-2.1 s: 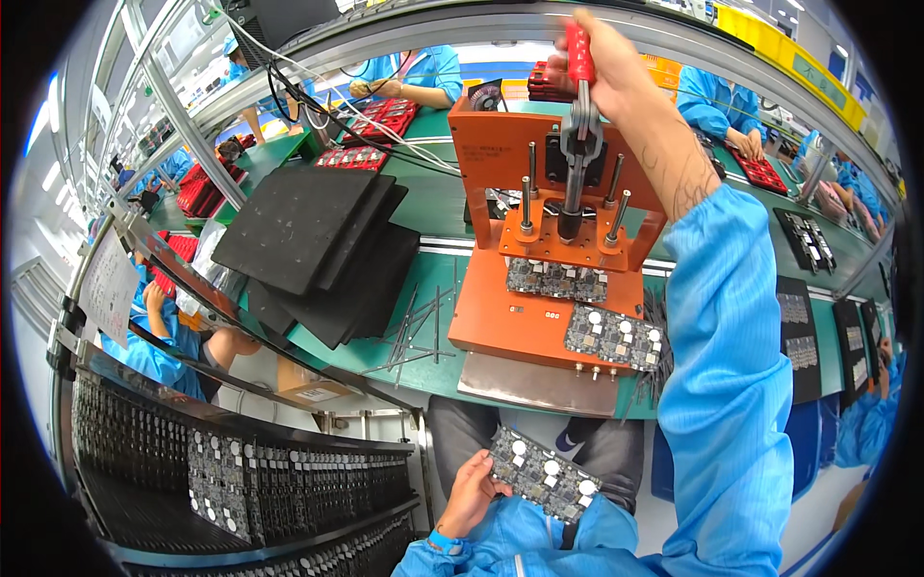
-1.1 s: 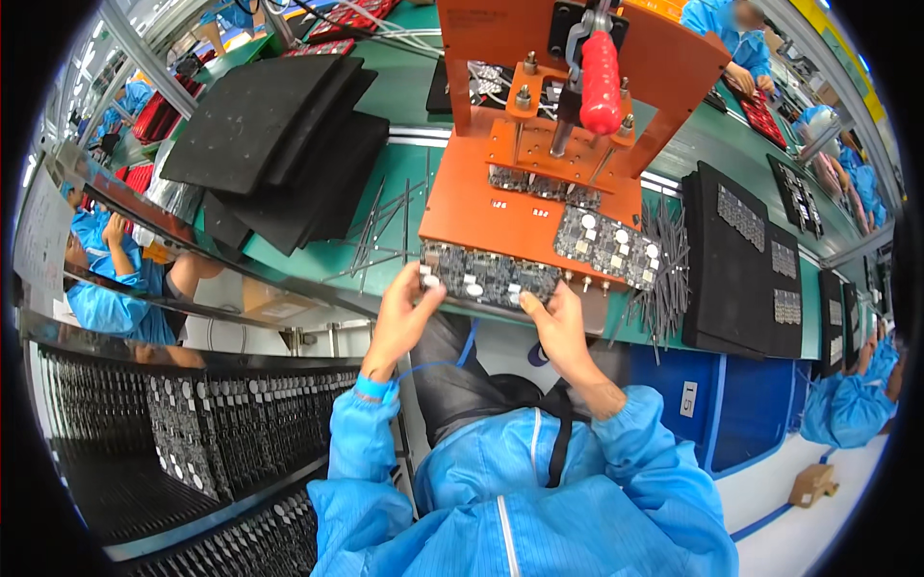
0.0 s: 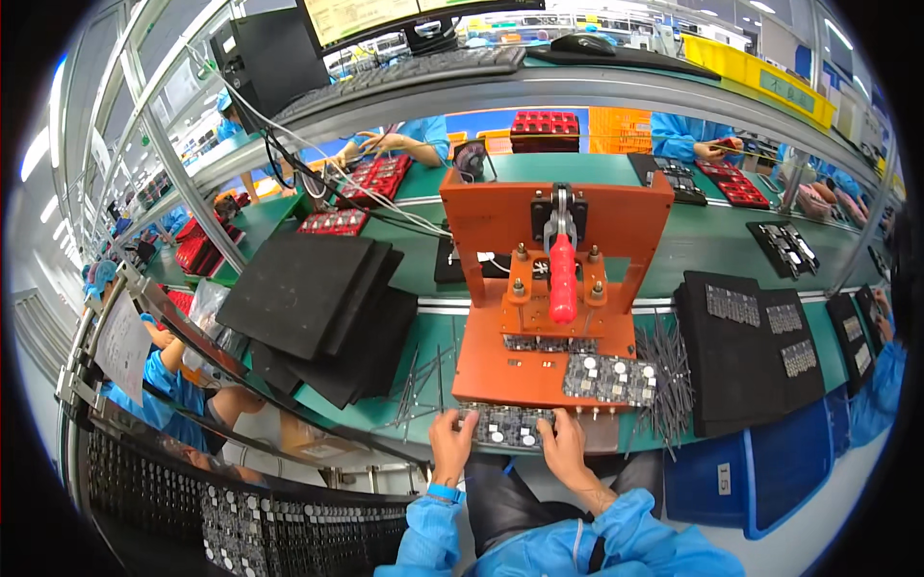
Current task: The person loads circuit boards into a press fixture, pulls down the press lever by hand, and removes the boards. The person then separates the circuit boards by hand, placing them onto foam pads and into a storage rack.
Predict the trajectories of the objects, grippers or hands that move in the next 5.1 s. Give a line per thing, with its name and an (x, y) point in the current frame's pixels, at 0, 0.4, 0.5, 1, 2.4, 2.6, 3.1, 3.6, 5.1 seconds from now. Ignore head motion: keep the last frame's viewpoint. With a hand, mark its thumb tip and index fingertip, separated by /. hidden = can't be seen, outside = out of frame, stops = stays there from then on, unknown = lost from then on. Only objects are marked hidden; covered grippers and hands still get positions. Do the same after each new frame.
circuit board panel: (507, 427) (487, 446) (507, 422) (601, 492) (731, 344) (768, 326) (789, 348) stops
circuit board panel: (549, 343) (549, 343) (549, 343) (549, 343) (549, 343) (549, 343) (549, 343) (549, 343) (473, 430)
black foam pad: (731, 346) (731, 346) (731, 346) (731, 346) (731, 345) (768, 327) (785, 345) stops
circuit board panel: (732, 304) (732, 304) (732, 304) (732, 304) (732, 304) (760, 282) (781, 308) stops
left hand: (472, 423)/(461, 429) (462, 466)/(438, 444) (488, 465)/(467, 445) (588, 498)/(582, 499) (715, 433)/(714, 392) (691, 454)/(693, 416) (639, 474)/(642, 461) (544, 392)/(544, 385) (424, 471)/(417, 460)
right hand: (538, 428)/(545, 422) (537, 456)/(537, 452) (544, 445)/(543, 440) (621, 514)/(622, 505) (749, 392)/(751, 386) (791, 373)/(794, 367) (802, 384)/(798, 392) (599, 357)/(583, 348) (610, 407)/(614, 363)

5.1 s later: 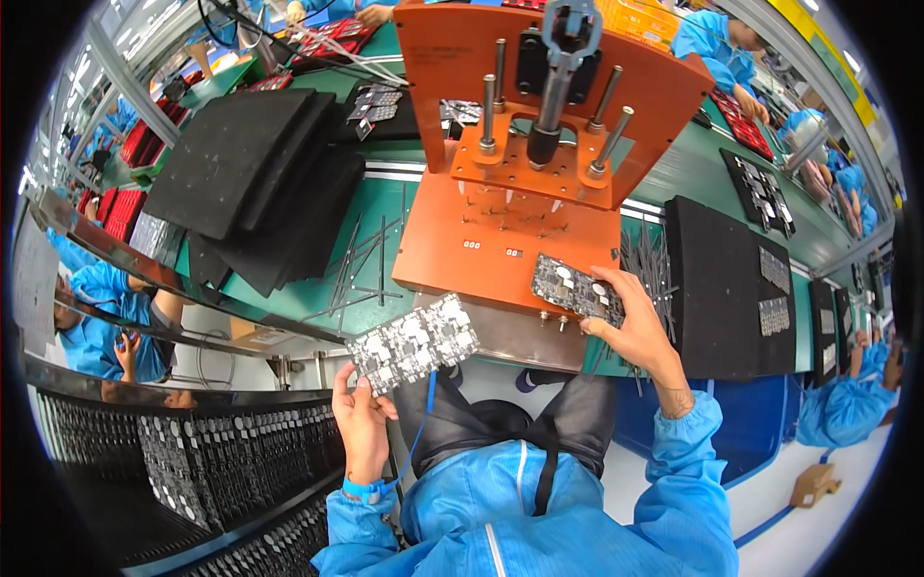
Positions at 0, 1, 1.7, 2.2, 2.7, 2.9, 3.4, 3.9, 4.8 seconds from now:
press lever with red handle: hidden hidden hidden hidden (593, 17) (552, 130) (572, 126) stops
circuit board panel: (413, 343) (454, 362) (448, 382) (480, 386) (513, 416) (462, 428) (457, 318) (448, 323) (453, 339)
circuit board panel: (580, 291) (525, 258) (516, 209) (521, 223) stops
left hand: (362, 376)/(356, 361) (403, 394)/(396, 378) (403, 415)/(394, 400) (426, 405)/(422, 393) (450, 415)/(455, 409) (422, 404)/(426, 403) (406, 330)/(393, 299) (403, 324)/(393, 322) (421, 331)/(406, 323)
right hand: (586, 325)/(597, 271) (537, 302)/(538, 246) (522, 234)/(519, 197) (485, 323)/(445, 318) outside (524, 205)/(533, 156) (502, 326)/(505, 318) (493, 345)/(506, 338) (502, 348)/(505, 346)

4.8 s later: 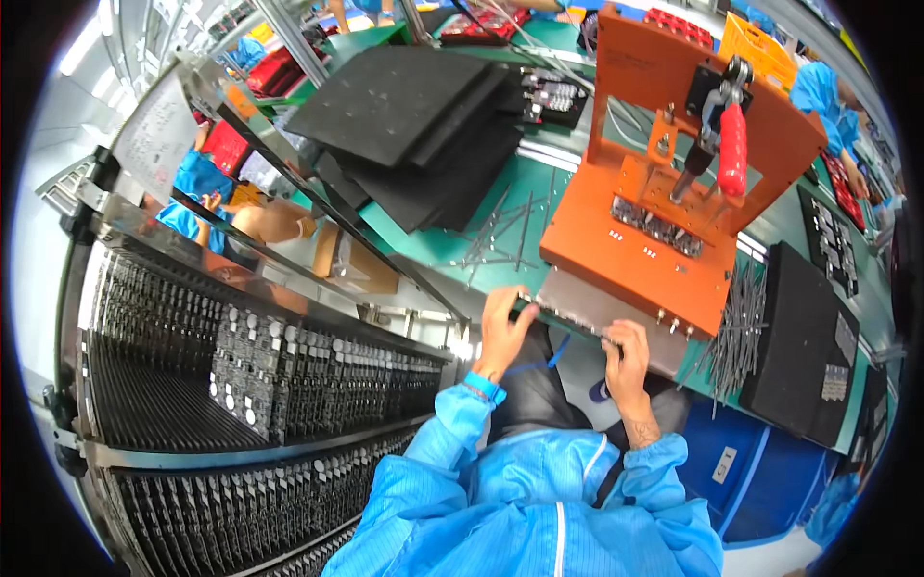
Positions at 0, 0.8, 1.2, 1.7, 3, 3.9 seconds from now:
circuit board panel: (567, 319) (624, 360) (726, 416) (787, 359) (806, 297) (806, 297)
left hand: (536, 307)/(524, 297) (593, 393)/(582, 394) (683, 446)/(674, 439) (757, 372)/(747, 372) (525, 437)/(520, 421) (513, 414)/(501, 382)
right hand: (605, 340)/(609, 338) (619, 405)/(615, 382) (700, 456)/(703, 437) (775, 403)/(782, 395) (303, 441)/(255, 412) (589, 435)/(619, 368)

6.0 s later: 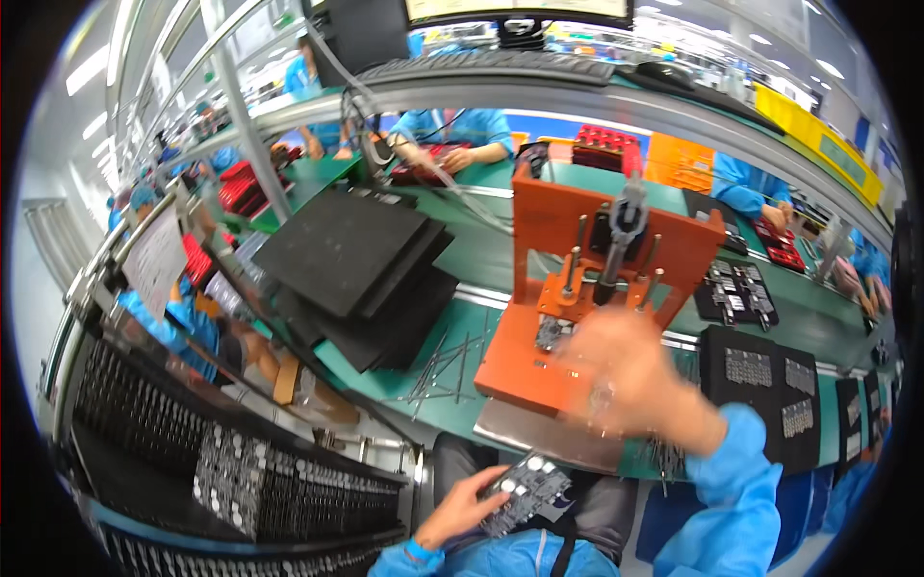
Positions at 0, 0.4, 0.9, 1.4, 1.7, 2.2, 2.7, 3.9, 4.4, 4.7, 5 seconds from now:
press lever with red handle: (634, 193) (634, 193) (634, 193) hidden hidden hidden hidden hidden (630, 165) (636, 200) (619, 287)
circuit board panel: (557, 335) (557, 335) (582, 340) (522, 431) (513, 479) (516, 477) (529, 471) (528, 475) (531, 483) (533, 496) (527, 478)
circuit board panel: (525, 493) (563, 453) (696, 428) (603, 396) (570, 338) (579, 337) (582, 339) (579, 336) (582, 350) stops
left hand: (509, 494)/(508, 463) (554, 437)/(561, 392) (545, 332)/(544, 324) (470, 451)/(461, 433) (463, 503)/(454, 487) (470, 499)/(461, 482) (481, 492)/(473, 474) (479, 494)/(472, 479) (481, 494)/(480, 488) (480, 491)/(482, 490) (499, 463)/(500, 459)
right hand: (612, 341)/(603, 289) (584, 482)/(583, 430) (733, 417)/(685, 413) (607, 429)/(597, 392) (572, 365)/(569, 329) (584, 355)/(584, 327) (582, 357)/(582, 327) (571, 372)/(570, 338) (645, 122)/(631, 128) (602, 187)/(596, 181) (527, 460)/(522, 430)

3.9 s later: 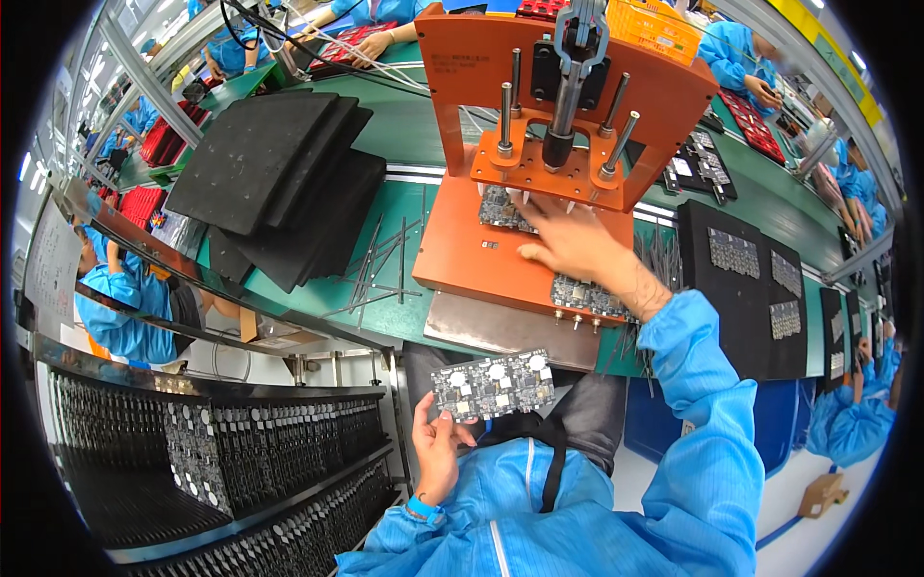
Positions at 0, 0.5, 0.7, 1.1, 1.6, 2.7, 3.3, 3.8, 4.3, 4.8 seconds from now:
press lever with red handle: hidden outside (588, 11) (577, 135) stops
circuit board panel: (492, 387) (497, 397) (501, 413) (484, 403) (464, 320) (460, 330) (477, 335) (583, 395) (743, 317) (737, 310)
left hand: (444, 411)/(434, 392) (446, 411)/(443, 403) (444, 408)/(446, 406) (456, 376)/(456, 371) (424, 316)/(419, 301) (423, 318)/(414, 324) (462, 374)/(448, 353) (559, 400)/(552, 394) (658, 350)/(654, 335) (624, 398)/(636, 384)
right hand: (525, 256)/(519, 215) outside outside (485, 373)/(471, 338) (500, 332)/(508, 314) (499, 339)/(511, 333) (515, 358)/(515, 346) (576, 432)/(583, 407) (758, 349)/(761, 331) (690, 309)/(688, 275)

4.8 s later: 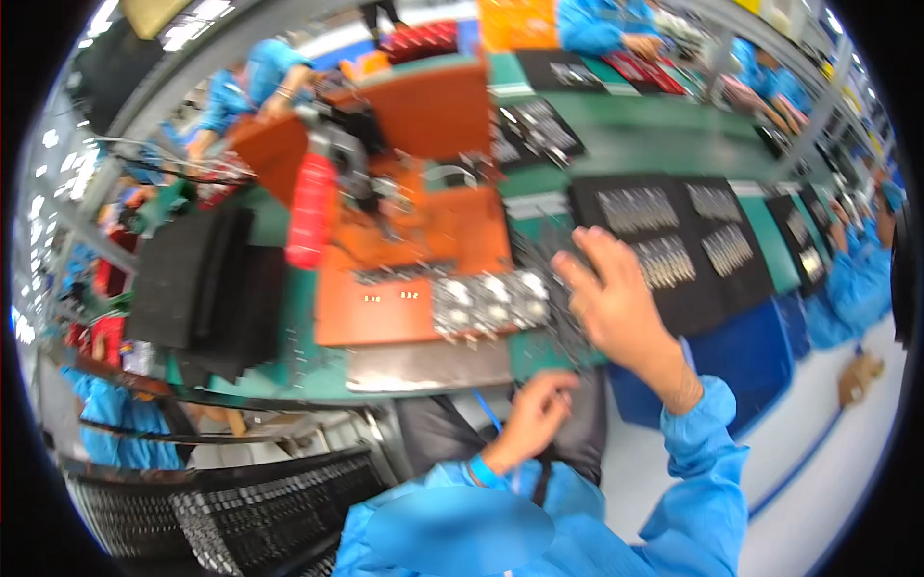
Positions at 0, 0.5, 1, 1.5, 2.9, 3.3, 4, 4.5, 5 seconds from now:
press lever with red handle: (310, 211) (313, 33) (368, 42) (368, 42) hidden hidden hidden hidden hidden
circuit board panel: (404, 271) (404, 271) (404, 271) (379, 288) (441, 419) (440, 422) (440, 428) (444, 424) (428, 433)
circuit board panel: (491, 303) (491, 303) (496, 300) (525, 300) (417, 253) (419, 255) (417, 253) (416, 255) (341, 284)
left hand: (565, 396)/(573, 379) (455, 426)/(449, 409) (357, 292)/(360, 285) (352, 312)/(349, 300) (395, 439)/(415, 435) (396, 442)/(417, 436) (399, 449)/(419, 441) (401, 444)/(421, 436) (390, 452)/(408, 442)
right hand: (587, 296)/(565, 265) (315, 92)/(293, 73) (472, 323)/(463, 294) (516, 341)/(501, 294) (422, 274)/(406, 241) (424, 274)/(413, 240) (424, 275)/(411, 240) (426, 276)/(407, 240) (362, 362)/(322, 349)

